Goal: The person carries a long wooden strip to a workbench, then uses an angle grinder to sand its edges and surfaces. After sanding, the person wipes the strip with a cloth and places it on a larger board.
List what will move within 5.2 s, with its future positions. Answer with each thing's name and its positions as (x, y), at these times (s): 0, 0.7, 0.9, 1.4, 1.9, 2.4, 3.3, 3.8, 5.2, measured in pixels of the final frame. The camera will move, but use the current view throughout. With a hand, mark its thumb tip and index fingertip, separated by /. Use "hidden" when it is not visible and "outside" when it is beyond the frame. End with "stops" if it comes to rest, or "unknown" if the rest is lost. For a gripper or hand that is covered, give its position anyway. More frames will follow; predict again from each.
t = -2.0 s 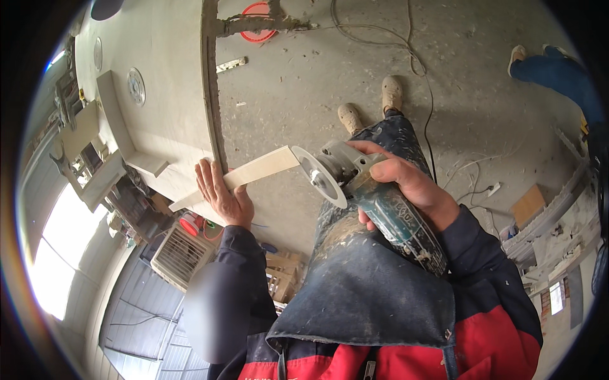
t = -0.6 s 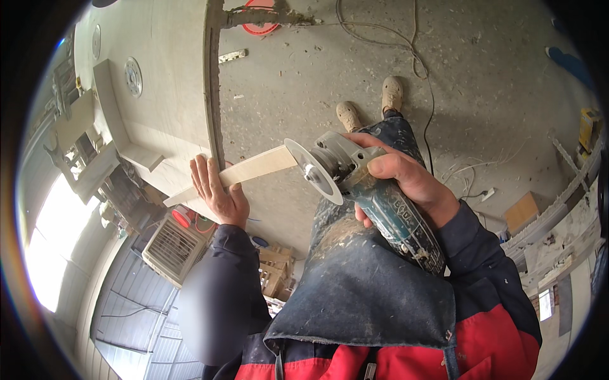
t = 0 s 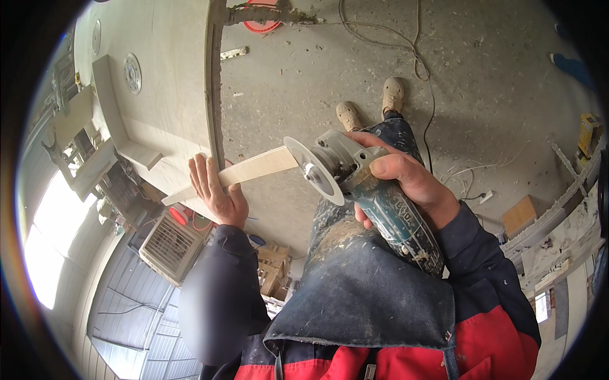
long narrow beige strip: (237, 173) (238, 173) (238, 175) (238, 174) (237, 174) (238, 175) (237, 174) (238, 174) (217, 176)
teal angle grinder: (378, 199) (377, 198) (378, 202) (380, 205) (382, 210) (378, 203) (382, 211) (377, 200) (278, 264)
right hand: (374, 167)/(336, 142) (372, 166)/(337, 143) (374, 171)/(338, 149) (376, 176)/(340, 152) (378, 183)/(342, 158) (374, 174)/(338, 150) (378, 185)/(342, 161) (372, 167)/(339, 148) (263, 261)/(282, 243)

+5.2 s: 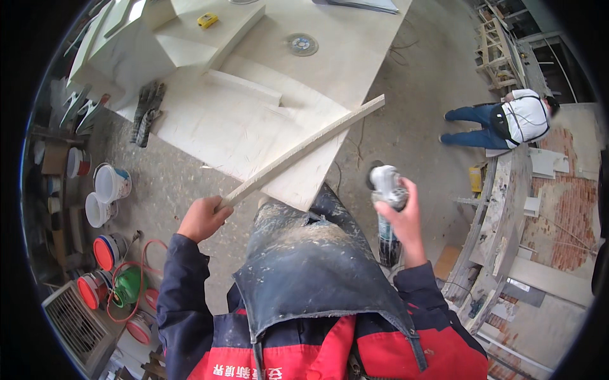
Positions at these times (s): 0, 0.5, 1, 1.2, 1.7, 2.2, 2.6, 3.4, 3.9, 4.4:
long narrow beige strip: (303, 149) (299, 152) (299, 155) (300, 154) (305, 151) (300, 153) (302, 152) (288, 154) (273, 159) (274, 157)
teal angle grinder: (388, 211) (281, 205) (337, 169) (358, 159) (395, 140) (405, 139) (388, 192) (305, 202) (267, 205) (242, 211)
left hand: (228, 210)/(221, 215) (232, 210)/(224, 214) (231, 214)/(220, 218) (230, 215)/(219, 219) (227, 219)/(215, 222) (223, 221)/(212, 225) (237, 212)/(230, 215) (229, 222)/(229, 212) (233, 217)/(237, 206) (240, 215)/(243, 205)
right hand: (382, 203)/(395, 180) (283, 225)/(280, 182) (326, 184)/(338, 150) (343, 168)/(358, 138) (378, 134)/(395, 113) (391, 123)/(407, 111) (384, 175)/(397, 162) (293, 218)/(306, 174) (260, 226)/(263, 183) (244, 231)/(235, 190)

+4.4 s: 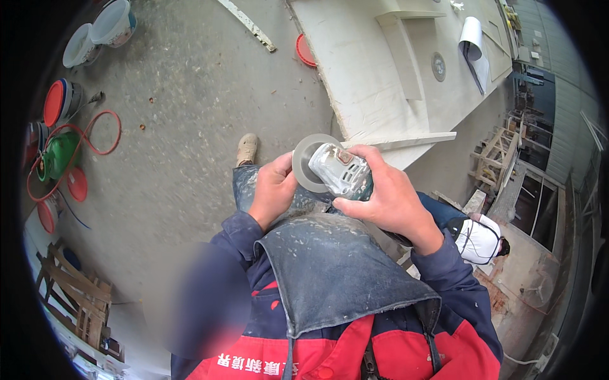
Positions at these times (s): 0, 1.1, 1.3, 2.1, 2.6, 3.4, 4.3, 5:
long narrow beige strip: (390, 144) (375, 143) (384, 146) (388, 141) (384, 141) (375, 132) (362, 120) outside
teal angle grinder: (350, 179) (409, 180) (415, 190) (384, 186) (418, 178) (442, 164) (408, 200) (432, 142)
left hand: (303, 165)/(308, 154) (295, 164)/(301, 155) (293, 164)/(296, 155) (282, 168)/(275, 161) (279, 170)/(271, 162) (269, 166)/(261, 161) (277, 146)/(273, 136) (333, 130)/(322, 127)
right hand: (341, 202)/(352, 151) (397, 178)/(415, 153) (403, 182)/(424, 160) (352, 204)/(371, 165) (402, 176)/(422, 158) (441, 147)/(453, 147) (423, 194)/(409, 188) (431, 137)/(416, 128)

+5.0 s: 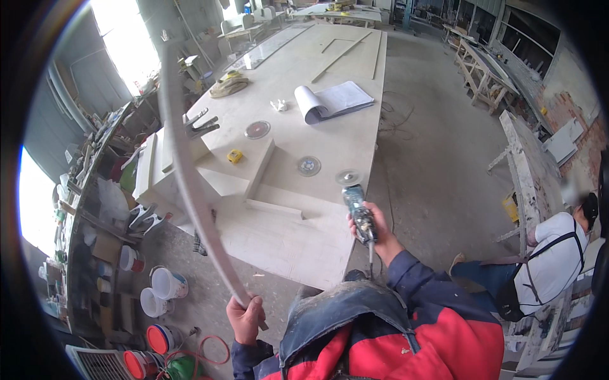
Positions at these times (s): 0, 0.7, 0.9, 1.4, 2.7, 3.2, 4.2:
long narrow beige strip: (188, 185) (151, 254) (162, 223) (395, 205) (441, 102) (439, 76) (417, 40)
teal angle grinder: (360, 211) (334, 204) (336, 208) (424, 204) hidden hidden hidden
left hand: (257, 297)/(254, 299) (220, 292)/(217, 290) (238, 277)/(235, 274) (424, 248)/(408, 248) (424, 71)/(426, 72) (407, 57)/(410, 56) (400, 30)/(400, 30)
right hand: (365, 202)/(349, 213) (345, 250)/(353, 225) (341, 251)/(348, 229) (400, 276)/(380, 259) (473, 140)/(471, 141) (461, 89)/(460, 89) (427, 47)/(425, 47)

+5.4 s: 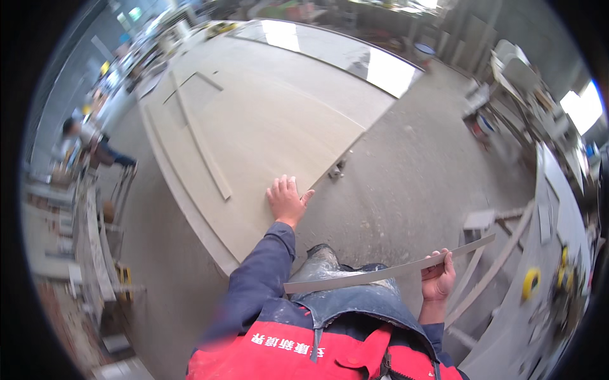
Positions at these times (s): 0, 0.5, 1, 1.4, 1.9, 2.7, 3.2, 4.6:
long narrow beige strip: (395, 272) (396, 226) (372, 177) (348, 161) (324, 180) (308, 197) (306, 197) (310, 193)
large beige board with cutout: (238, 109) (231, 114) (244, 131) stops
left hand: (312, 191)/(291, 178) (304, 189)/(283, 177) (285, 180)/(273, 176) (333, 191)/(320, 178) (298, 219)/(288, 208) (258, 266)/(240, 270) (253, 264)/(238, 263) (250, 271)/(234, 268)
right hand: (450, 254)/(445, 250) (432, 192)/(424, 192) (408, 152)/(400, 151) (370, 136)/(362, 141) (369, 124)/(370, 125) (368, 133)/(371, 126) (366, 133)/(368, 124) (362, 135)/(367, 128)

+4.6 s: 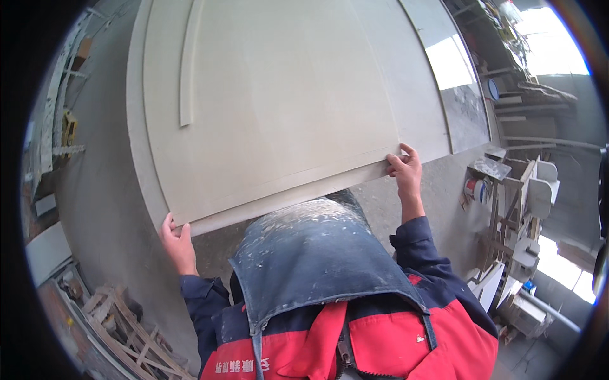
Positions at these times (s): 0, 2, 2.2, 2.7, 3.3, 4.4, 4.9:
long narrow beige strip: (290, 181) (319, 174) (323, 170) (295, 176) (284, 183) (312, 175) (319, 175)
left hand: (186, 226)/(170, 214) (176, 224)/(161, 213) (176, 221)/(160, 211) (181, 225)/(166, 215) (190, 221)/(173, 212) (179, 222)/(162, 212) (256, 197)/(246, 189)
right hand: (390, 154)/(399, 145) (382, 155)/(390, 142) (382, 156)/(389, 140) (382, 155)/(389, 143) (386, 155)/(394, 142) (383, 159)/(392, 146) (408, 213)/(405, 203)

